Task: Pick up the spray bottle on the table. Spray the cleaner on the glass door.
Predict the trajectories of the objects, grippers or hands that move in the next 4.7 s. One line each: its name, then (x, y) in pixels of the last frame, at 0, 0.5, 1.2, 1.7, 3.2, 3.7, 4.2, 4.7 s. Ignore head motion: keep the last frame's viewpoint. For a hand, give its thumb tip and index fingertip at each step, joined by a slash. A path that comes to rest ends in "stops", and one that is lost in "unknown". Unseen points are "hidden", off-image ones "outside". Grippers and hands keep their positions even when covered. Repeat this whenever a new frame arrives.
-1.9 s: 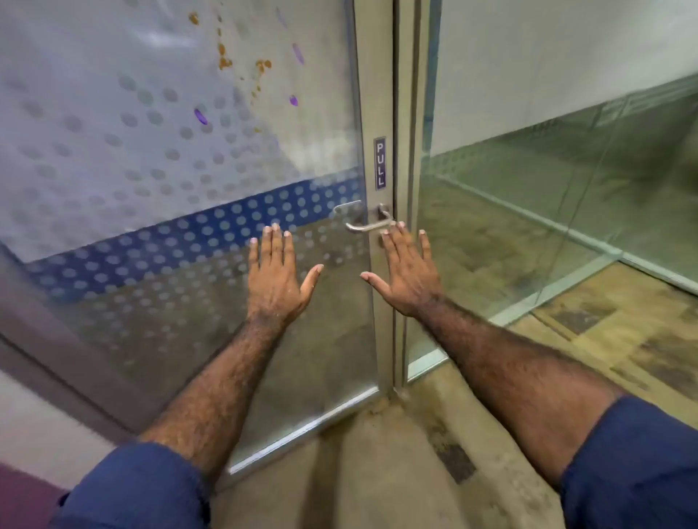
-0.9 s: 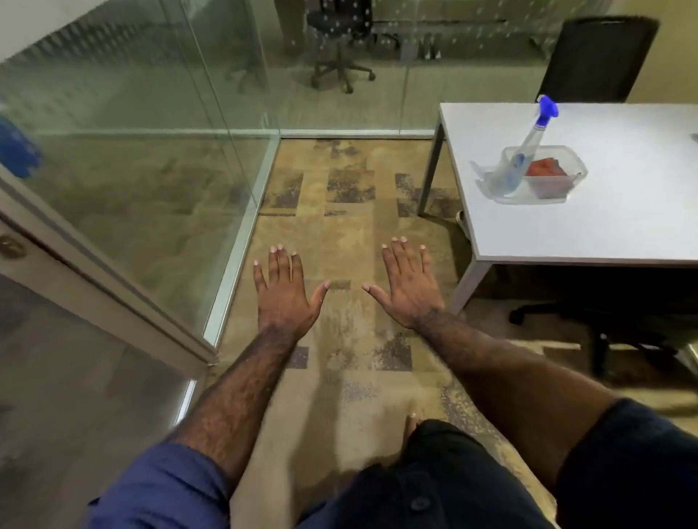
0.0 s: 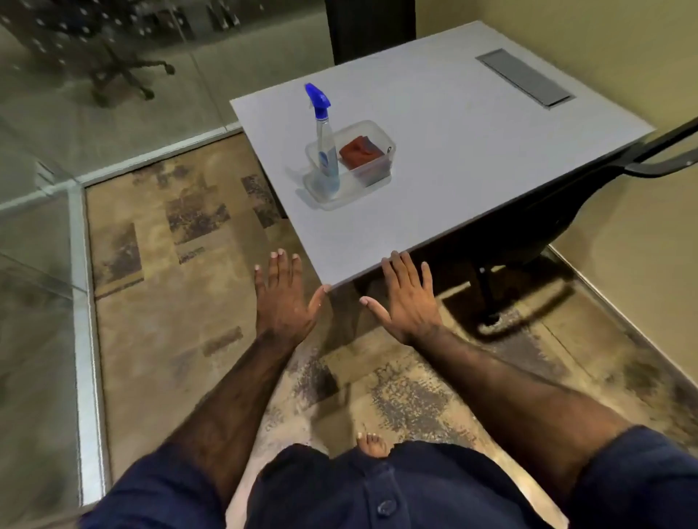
clear spray bottle with blue nozzle: (325, 142) (325, 142) (325, 142) (325, 142) (223, 147) (116, 323) outside outside
left hand: (325, 284)/(292, 261) (364, 220)/(337, 196) (341, 152)/(312, 150) (338, 141)/(308, 134) (247, 172)/(175, 130) (172, 331)/(92, 319) (111, 502)/outside outside
right hand: (367, 296)/(391, 259) (386, 229)/(409, 203) (356, 163)/(372, 143) (330, 128)/(336, 113) (201, 155)/(181, 115) (82, 347)/(24, 322) outside outside

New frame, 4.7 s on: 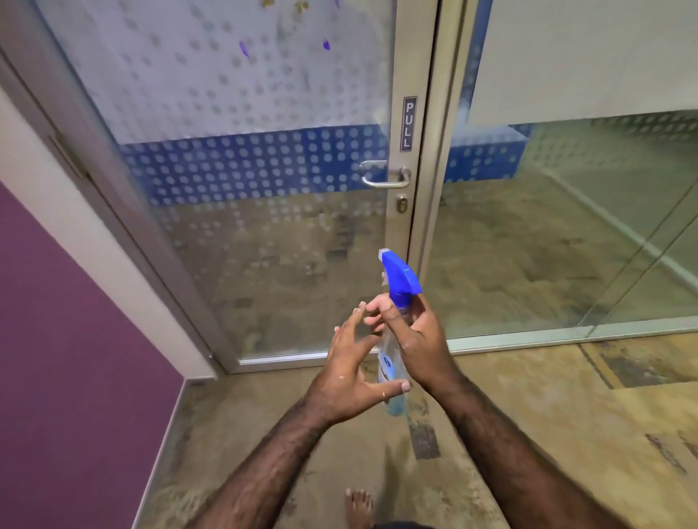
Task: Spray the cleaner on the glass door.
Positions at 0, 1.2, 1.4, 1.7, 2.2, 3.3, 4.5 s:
clear spray bottle with blue nozzle: (396, 329) (285, 88) (266, 40) outside (239, 33) (289, 147) (388, 251)
left hand: (407, 385)/(393, 332) outside outside outside outside (217, 23)/outside (387, 295)/(411, 268)
right hand: (382, 300)/(376, 299) (266, 36)/(271, 30) outside outside outside (273, 114)/(282, 113) (383, 225)/(403, 214)

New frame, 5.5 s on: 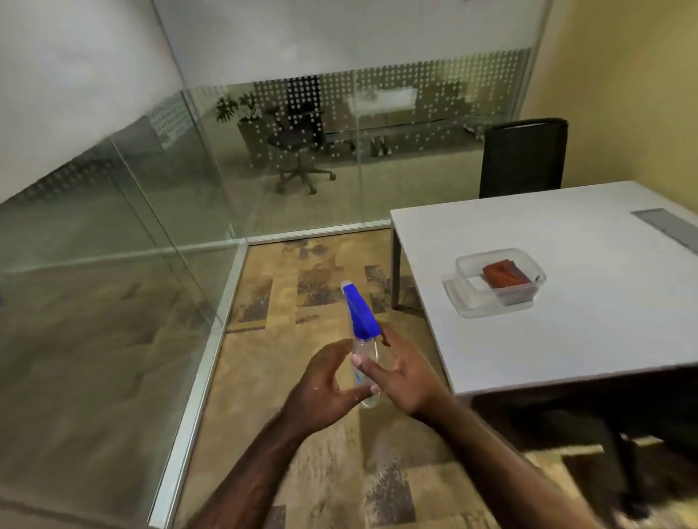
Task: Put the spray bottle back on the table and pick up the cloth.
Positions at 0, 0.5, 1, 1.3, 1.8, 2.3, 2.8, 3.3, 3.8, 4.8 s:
clear spray bottle with blue nozzle: (366, 345) (459, 317) (471, 286) stops
rust-red and gray cloth: (506, 276) (506, 276) (506, 276) (506, 276) (506, 276) (506, 276) (506, 276) (516, 280) (512, 290) (533, 242)
left hand: (382, 383)/(368, 343) (465, 354)/(456, 320) (471, 307)/(468, 295) (475, 302)/(463, 290) (479, 308)/(454, 291) (502, 314)/(459, 316) (545, 262)/(531, 265) (527, 260)/(516, 256) (515, 271)/(510, 261) (532, 213)/(533, 212)
right hand: (360, 350)/(363, 321) (452, 322)/(457, 300) (467, 281)/(469, 274) (467, 283)/(467, 273) (465, 287)/(466, 276) (500, 280)/(493, 267) (535, 259)/(532, 250) (555, 255)/(556, 245) (564, 257)/(562, 253) (540, 245)/(538, 227)

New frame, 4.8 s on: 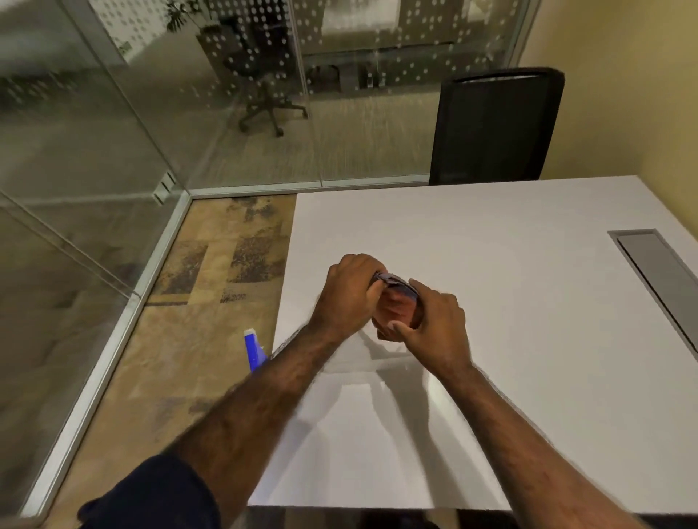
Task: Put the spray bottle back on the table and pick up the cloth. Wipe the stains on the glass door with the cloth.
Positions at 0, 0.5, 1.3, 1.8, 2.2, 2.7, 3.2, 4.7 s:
rust-red and gray cloth: (396, 307) (295, 274) outside outside outside hidden hidden hidden
left hand: (375, 279)/(380, 275) (221, 253)/(224, 240) outside unknown
right hand: (389, 323)/(403, 287) (302, 290)/(306, 263) outside unknown

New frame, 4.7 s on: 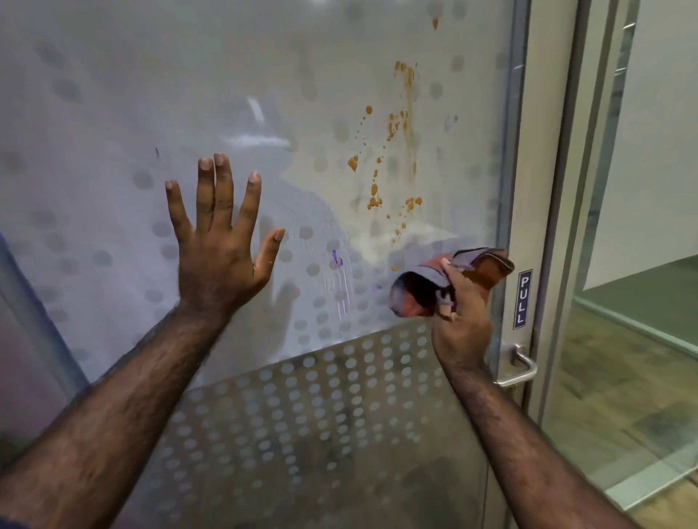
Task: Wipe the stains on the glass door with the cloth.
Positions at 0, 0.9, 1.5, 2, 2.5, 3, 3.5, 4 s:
rust-red and gray cloth: (447, 282) (453, 275) (412, 292) (397, 292) (343, 307) (450, 251) (327, 305) (395, 209)
left hand: (274, 225)/(243, 169) (278, 225)/(244, 171) (279, 225)/(243, 170) (280, 227)/(246, 171) (275, 225)/(246, 171) (261, 153)/(233, 86) (267, 136)/(239, 63) (268, 135)/(237, 62)
right hand: (442, 291)/(453, 261) (434, 270)/(467, 251) (385, 300)/(408, 260) (363, 299)/(397, 261) (318, 322)/(324, 277) (426, 239)/(464, 217) (314, 321)/(308, 280) (363, 209)/(400, 163)

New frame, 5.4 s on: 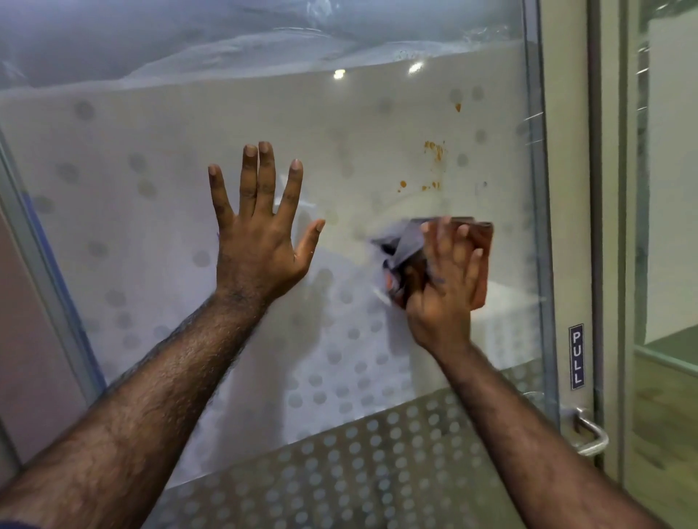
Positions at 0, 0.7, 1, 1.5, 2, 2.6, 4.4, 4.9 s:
rust-red and gray cloth: (436, 262) (453, 263) (487, 178) (477, 206) (422, 140) (386, 268) (398, 272) (401, 286)
left hand: (317, 218)/(288, 156) (324, 207)/(295, 146) (335, 197)/(310, 136) (337, 200)/(310, 136) (324, 193)/(295, 136) (243, 258)/(199, 195) (290, 311)/(239, 250) (457, 303)/(431, 258)
right hand: (415, 276)/(437, 223) (435, 264)/(463, 220) (466, 166)/(504, 135) (452, 199)/(490, 156) (393, 136)/(417, 90) (366, 283)/(364, 239) (373, 288)/(389, 234) unknown

